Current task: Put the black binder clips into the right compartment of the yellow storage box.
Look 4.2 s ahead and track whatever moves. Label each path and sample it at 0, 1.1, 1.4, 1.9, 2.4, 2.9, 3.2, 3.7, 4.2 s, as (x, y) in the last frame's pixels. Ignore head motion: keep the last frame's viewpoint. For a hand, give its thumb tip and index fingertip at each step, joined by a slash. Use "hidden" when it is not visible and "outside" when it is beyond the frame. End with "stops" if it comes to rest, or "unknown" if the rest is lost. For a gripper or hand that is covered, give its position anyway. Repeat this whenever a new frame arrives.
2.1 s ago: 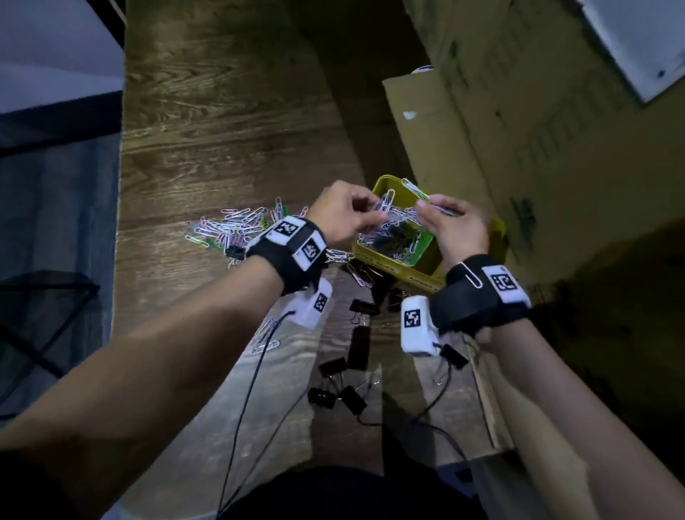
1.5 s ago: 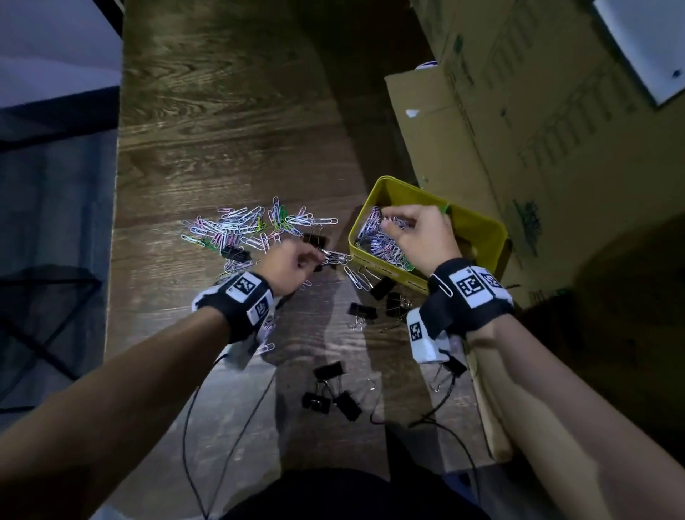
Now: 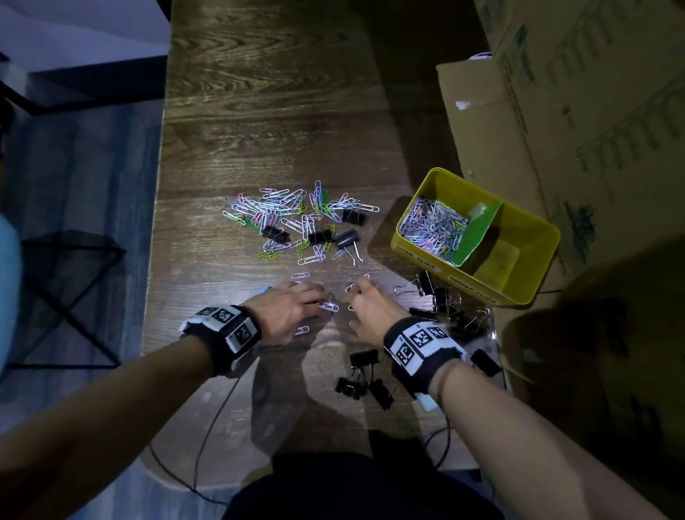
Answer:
small pile of paper clips: (326, 306) (299, 313) stops
bunch of paper clips: hidden hidden hidden (298, 247) (450, 216) hidden hidden hidden hidden
bunch of paper clips: hidden hidden hidden (370, 267) (499, 194) (437, 216) hidden hidden hidden
left hand: (305, 326)/(328, 314) (285, 317)/(292, 294) (280, 312)/(281, 300) (302, 255)/(303, 247) (449, 227)/(440, 211) (307, 245)/(314, 241) (277, 329)/(268, 303) (288, 317)/(293, 295) (297, 319)/(305, 300)
right hand: (349, 322)/(347, 304) (311, 318)/(305, 299) (317, 306)/(323, 301) (357, 275)/(360, 255) (479, 199)/(485, 189) (428, 229)/(448, 200) (353, 267)/(343, 255) (313, 325)/(298, 283) (326, 307)/(316, 298)

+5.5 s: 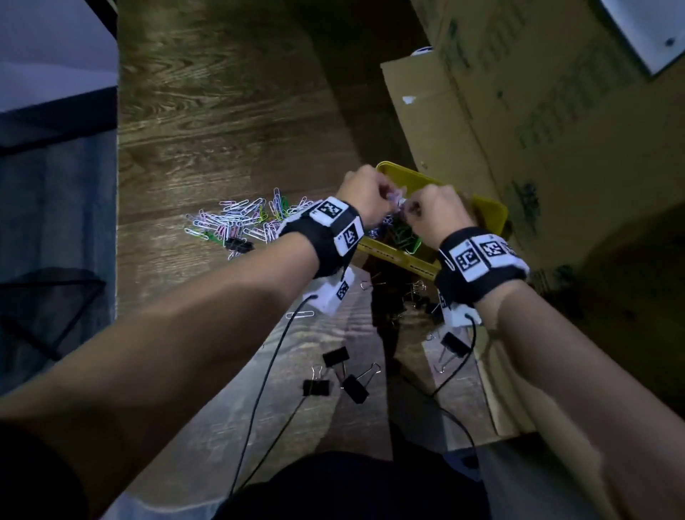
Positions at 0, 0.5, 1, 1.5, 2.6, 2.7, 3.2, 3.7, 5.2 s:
black binder clip: (282, 242) (282, 242) (282, 242) (282, 242) (282, 242) (282, 242) hidden hidden (290, 281)
black binder clip: (315, 219) (315, 219) (315, 219) (315, 219) (315, 219) (315, 219) (315, 219) hidden (333, 273)
small pile of paper clips: hidden (279, 307) (279, 307) (277, 298) (273, 298) (276, 296) (282, 264) (393, 202) hidden
left hand: (399, 199)/(398, 188) (293, 254)/(300, 250) (266, 333)/(268, 332) (276, 314)/(278, 278) (261, 300)/(266, 291) (263, 299)/(267, 290) (288, 259)/(288, 256) (384, 206)/(388, 201) (286, 273)/(279, 274)
right hand: (409, 209)/(405, 213) (348, 240)/(347, 235) (296, 319)/(296, 317) (283, 314)/(282, 281) (295, 303)/(294, 302) (292, 299)/(296, 299) (343, 228)/(345, 222) (407, 210)/(407, 202) (338, 258)/(336, 264)

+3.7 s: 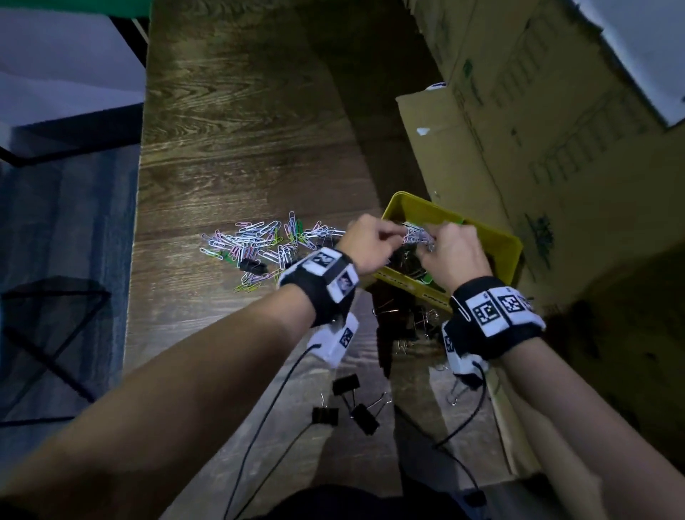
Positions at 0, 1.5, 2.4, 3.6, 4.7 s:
black binder clip: hidden (304, 307) (348, 337) hidden hidden
black binder clip: hidden (346, 300) (362, 337) hidden hidden
left hand: (401, 237)/(404, 231) (300, 298)/(294, 300) (352, 318)/(352, 313) (256, 282)/(256, 274) (299, 282)/(300, 267)
right hand: (423, 241)/(423, 233) (353, 286)/(350, 291) (356, 327)/(356, 331) (311, 276)/(325, 248) (361, 319)/(348, 302)

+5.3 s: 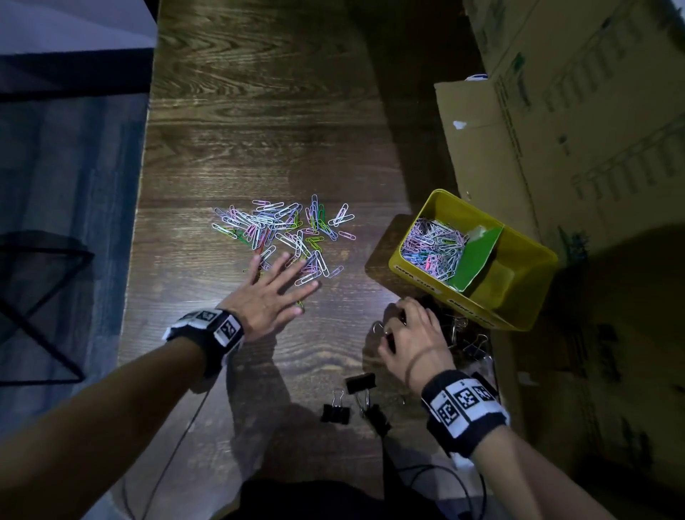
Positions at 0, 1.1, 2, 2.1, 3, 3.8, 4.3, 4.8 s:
large pile of coloured paper clips: (280, 231) (298, 257) (288, 304) (287, 307) (289, 321) (289, 321) (289, 321) (279, 312)
bunch of paper clips: hidden hidden hidden hidden (271, 279) (427, 243) hidden hidden
bunch of paper clips: hidden hidden hidden hidden (330, 284) (453, 232) hidden hidden
left hand: (300, 305)/(314, 276) (310, 234)/(312, 206) (293, 329)/(278, 277) (289, 338)/(287, 289) (262, 282)/(264, 270) (431, 232)/(444, 235) (312, 281)/(314, 245) (284, 339)/(258, 275)
right hand: (382, 343)/(391, 333) (302, 244)/(319, 212) (289, 335)/(310, 282) (291, 333)/(304, 291) (323, 283)/(329, 265) (445, 228)/(460, 204) (416, 220)/(410, 204) (284, 342)/(306, 273)

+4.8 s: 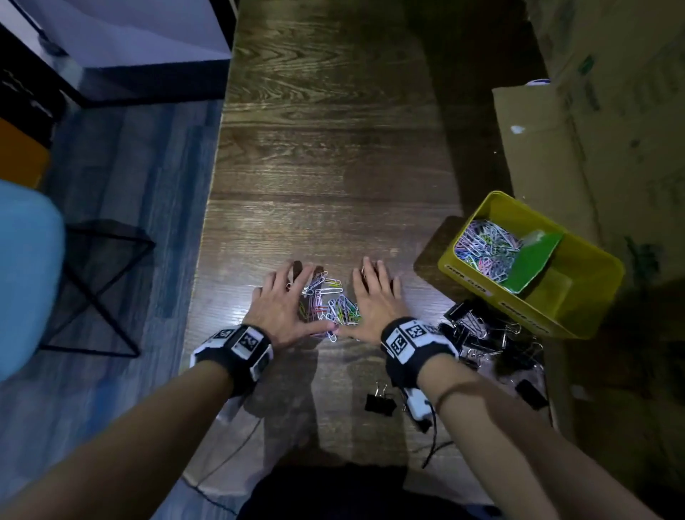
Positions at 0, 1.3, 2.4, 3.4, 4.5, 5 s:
large pile of coloured paper clips: (326, 303) (334, 321) (334, 321) (338, 314) (341, 328) (341, 328)
bunch of paper clips: hidden hidden hidden hidden (344, 273) (500, 229)
bunch of paper clips: hidden hidden hidden hidden (417, 275) (519, 221)
left hand: (335, 326)/(313, 265) (324, 275)/(328, 261) (371, 245)/(373, 232) (333, 338)/(333, 290) (346, 280)/(353, 262) (499, 235)/(503, 227)
right hand: (333, 330)/(357, 268) (410, 267)/(413, 246) (501, 234)/(498, 218) (343, 342)/(352, 291) (405, 277)/(408, 285) (509, 221)/(516, 217)

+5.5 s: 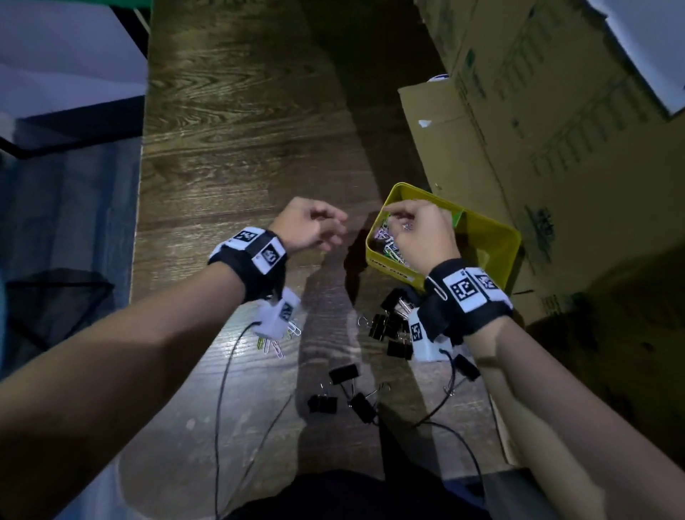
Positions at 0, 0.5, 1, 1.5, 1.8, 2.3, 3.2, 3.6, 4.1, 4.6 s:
large pile of coloured paper clips: (276, 340) (281, 338) hidden hidden hidden hidden (272, 349) (272, 349) (272, 349) (259, 347)
few green and pink paper clips: hidden hidden hidden hidden hidden hidden (259, 325) (226, 323) (221, 342) hidden
left hand: (339, 228)/(345, 223) (274, 347)/(281, 324) (258, 354)/(271, 336) (261, 352)/(275, 337) (254, 359)/(267, 345) (261, 348)/(268, 341) (254, 332)/(254, 331) (231, 326)/(233, 325) (225, 301)/(232, 337) (256, 339)/(243, 345)
right hand: (391, 216)/(385, 208) (285, 351)/(288, 310) (277, 347)/(276, 344) (287, 353)/(280, 340) (286, 354)/(278, 340) (289, 346)/(290, 350) (292, 328)/(293, 317) (308, 324)/(289, 316) (262, 321)/(285, 348) (284, 350)/(278, 351)

